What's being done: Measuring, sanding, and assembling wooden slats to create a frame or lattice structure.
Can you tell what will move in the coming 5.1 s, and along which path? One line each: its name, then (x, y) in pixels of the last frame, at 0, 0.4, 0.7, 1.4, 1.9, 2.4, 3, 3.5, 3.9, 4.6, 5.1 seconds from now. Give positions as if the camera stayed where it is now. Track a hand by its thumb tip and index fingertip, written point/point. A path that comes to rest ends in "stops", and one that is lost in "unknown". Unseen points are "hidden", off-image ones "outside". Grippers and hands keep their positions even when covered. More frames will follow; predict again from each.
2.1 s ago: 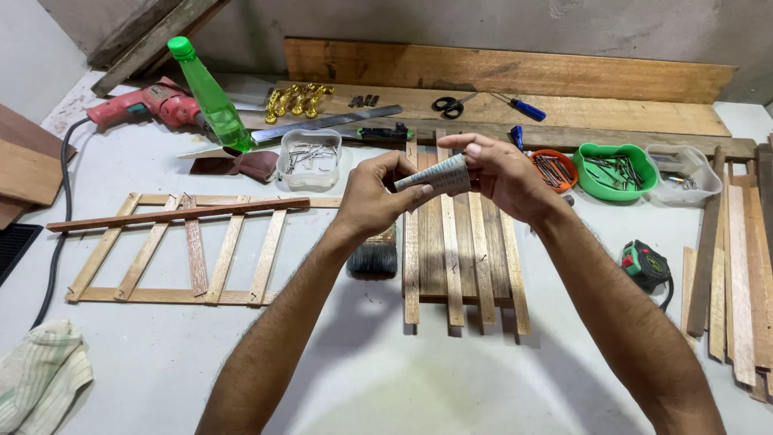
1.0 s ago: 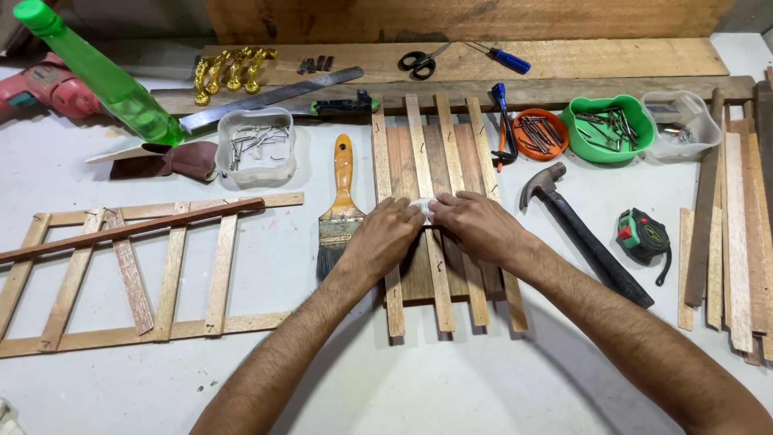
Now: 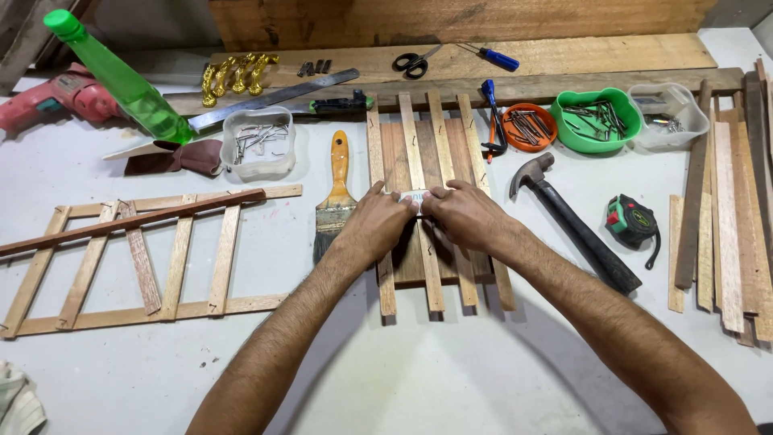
folded sandpaper piece with printed backing: (414, 199) (412, 192) (407, 159) (413, 204) (413, 183) (407, 158) (418, 207) (409, 165) (407, 152) (354, 177) (288, 181)
left hand: (395, 212)/(408, 214) (391, 201)/(410, 202) (388, 170)/(403, 166) (389, 213)/(406, 221) (395, 199)/(408, 191) (388, 173)/(405, 163) (396, 218)/(409, 222) (391, 185)/(406, 174) (390, 172)/(404, 162) (331, 166)/(330, 161) (274, 176)/(269, 175)
right hand: (432, 216)/(422, 207) (441, 211)/(430, 197) (436, 173)/(420, 157) (437, 222)/(426, 206) (434, 199)/(427, 183) (435, 171)/(425, 164) (449, 219)/(438, 209) (436, 172)/(425, 162) (440, 168)/(428, 157) (357, 166)/(359, 165) (292, 164)/(298, 163)

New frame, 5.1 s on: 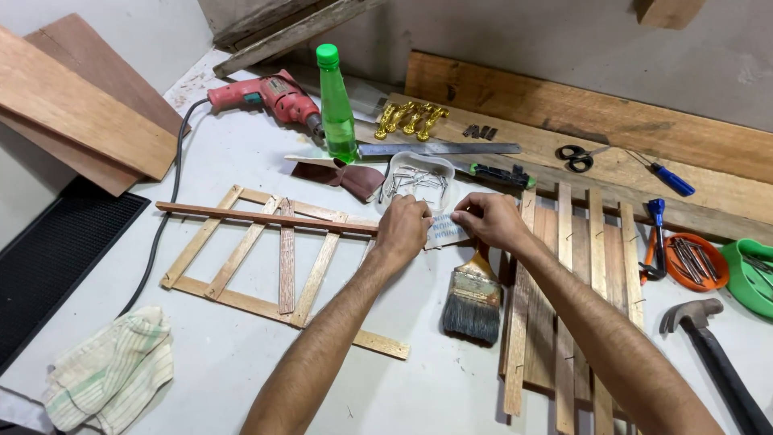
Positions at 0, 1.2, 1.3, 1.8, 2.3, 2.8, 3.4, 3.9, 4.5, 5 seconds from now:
folded sandpaper piece with printed backing: (444, 230) (463, 227) stops
long reddish-brown wooden strip: (273, 219) (293, 218) (308, 211) (489, 193) (622, 224) (644, 271) (636, 185) (578, 190) (682, 241) (698, 275)
left hand: (433, 220)/(427, 218) (261, 228)/(270, 215) (279, 219)/(285, 208) (471, 201)/(477, 186) (623, 234)/(624, 214) (658, 256)/(619, 263) (645, 184)/(661, 163) (579, 178)/(579, 163) (691, 240)/(678, 218) (689, 254)/(698, 216)
right hand: (454, 216)/(457, 215) (384, 231)/(385, 229) (397, 225)/(408, 224) (620, 229)/(618, 217) outside outside (727, 317)/(711, 320) (625, 288)/(631, 268) (728, 312)/(739, 281) (716, 295)/(696, 282)

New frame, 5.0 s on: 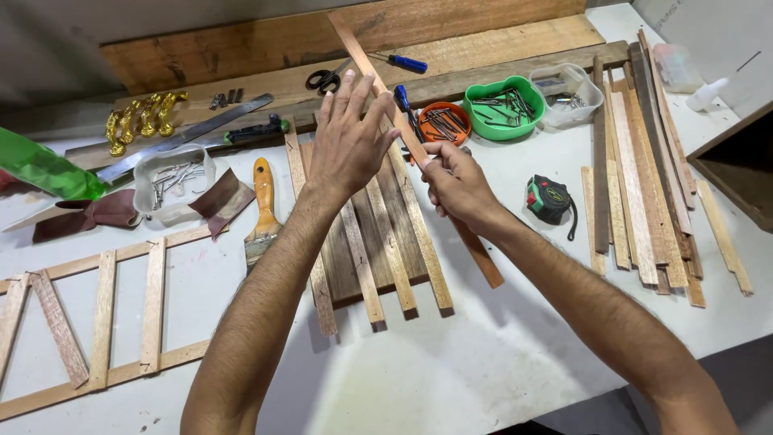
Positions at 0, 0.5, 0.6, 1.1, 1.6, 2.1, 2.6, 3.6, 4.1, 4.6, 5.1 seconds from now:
long reddish-brown wooden strip: (414, 147) (428, 175) (452, 173) (501, 192) (491, 197) (507, 183) stops
wooden panel with four nailed slats: (362, 220) (362, 220) (362, 220) (362, 220) (362, 220) (362, 220) (364, 216) (381, 220) (371, 198) (336, 178) (188, 239)
left hand: (400, 134)/(388, 98) (398, 171)/(389, 136) (419, 172)/(411, 136) (494, 190)/(496, 152) (473, 183)/(474, 148) (361, 183)/(342, 155) (323, 213)/(291, 206) (340, 218)/(319, 220) (328, 200)/(299, 191) (288, 180)/(249, 156) (67, 281)/(35, 261)
right hand: (424, 158)/(416, 154) (425, 181)/(428, 161) (445, 182)/(453, 160) (504, 196)/(515, 187) (489, 183)/(499, 170) (415, 196)/(431, 179) (401, 212)/(421, 196) (420, 220)/(435, 208) (416, 201)/(428, 190) (384, 186)/(395, 174) (228, 236)/(246, 219)

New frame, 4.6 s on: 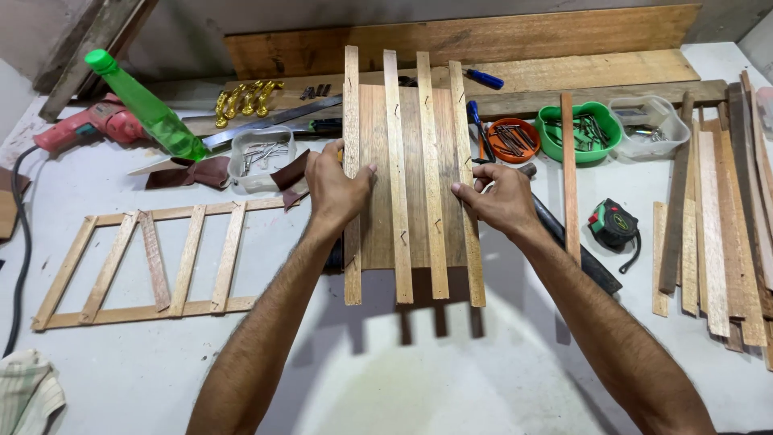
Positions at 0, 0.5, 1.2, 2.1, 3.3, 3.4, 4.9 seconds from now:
long reddish-brown wooden strip: (570, 198) (570, 198) hidden hidden (573, 213) (571, 213) (436, 212)
wooden panel with four nailed slats: (409, 175) (262, 216) (139, 298) (150, 292) stops
left hand: (372, 169)/(342, 144) (194, 221)/(175, 202) (79, 333)/(55, 331) (161, 239)/(127, 222) (556, 186)/(543, 173) (566, 200)/(550, 181) (437, 191)/(422, 176)
right hand: (455, 187)/(466, 178) (317, 208)/(331, 198) (180, 265)/(201, 254) (235, 223)/(244, 204) (568, 197)/(587, 183) (567, 200)/(587, 185) (434, 200)/(432, 190)

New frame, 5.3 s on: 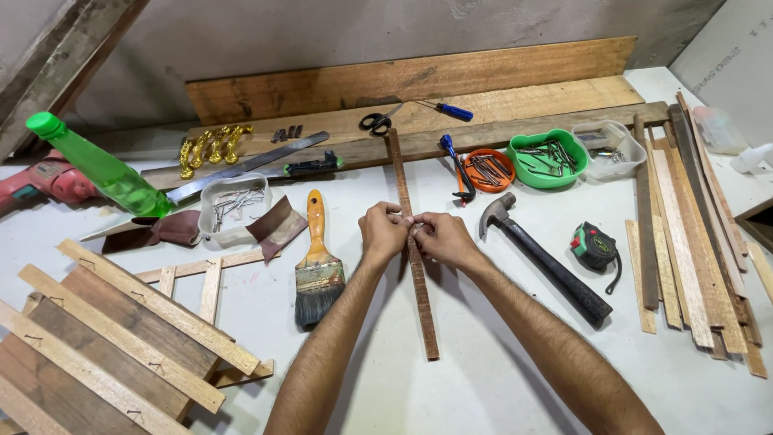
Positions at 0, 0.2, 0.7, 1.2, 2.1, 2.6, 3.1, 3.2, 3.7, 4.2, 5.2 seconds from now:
folded sandpaper piece with printed backing: (277, 227) (277, 227) (277, 227) (277, 227) (277, 227) (275, 236) (306, 183) (333, 177) (443, 189) (469, 214) (428, 244)
long reddish-brown wooden strip: (413, 239) (412, 237) (417, 234) (419, 241) (432, 245) stops
left hand: (410, 218)/(398, 211) (410, 218)/(399, 213) (409, 215)/(408, 208) (414, 222)/(406, 207) (270, 234)/(247, 216) (250, 245)/(242, 228) (267, 195)/(252, 185) (287, 181)/(283, 178) (407, 182)/(409, 184) (443, 200)/(444, 194) (410, 265)/(423, 242)
right hand: (417, 229)/(411, 221) (416, 235)/(415, 220) (418, 232)/(417, 211) (422, 239)/(419, 223) (294, 226)/(287, 185) (289, 222)/(286, 211) (332, 168)/(337, 165) (362, 166)/(364, 161) (472, 192)/(468, 191) (484, 215)/(473, 199) (458, 255)/(431, 240)

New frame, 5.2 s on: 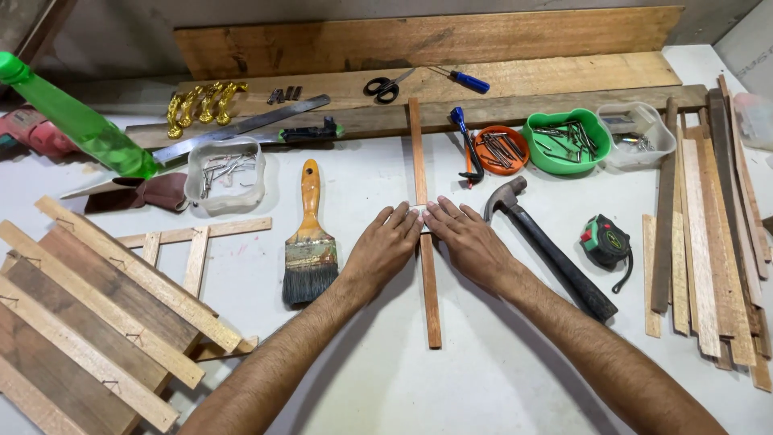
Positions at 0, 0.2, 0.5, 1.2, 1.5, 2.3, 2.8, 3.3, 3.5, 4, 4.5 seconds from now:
folded sandpaper piece with printed backing: (422, 219) (418, 190) (416, 168) (423, 237) (422, 209) (417, 176) (434, 253) (417, 177) (416, 157) (420, 215) (465, 207)
left hand: (400, 239)/(416, 216) (399, 209)/(412, 189) (400, 186)/(412, 168) (401, 258)/(418, 239) (404, 230)/(413, 211) (406, 196)/(403, 188) (426, 279)/(421, 262) (405, 200)/(408, 188) (406, 175)/(404, 176) (408, 239)/(410, 222) (446, 201)/(443, 199)
right hand: (452, 233)/(424, 214) (451, 204)/(423, 185) (451, 180)/(425, 163) (461, 253)/(430, 234) (447, 227)/(429, 206) (443, 192)/(423, 174) (458, 276)/(439, 249) (449, 198)/(424, 173) (444, 175)/(422, 155) (443, 234)/(427, 213) (484, 195)/(473, 195)

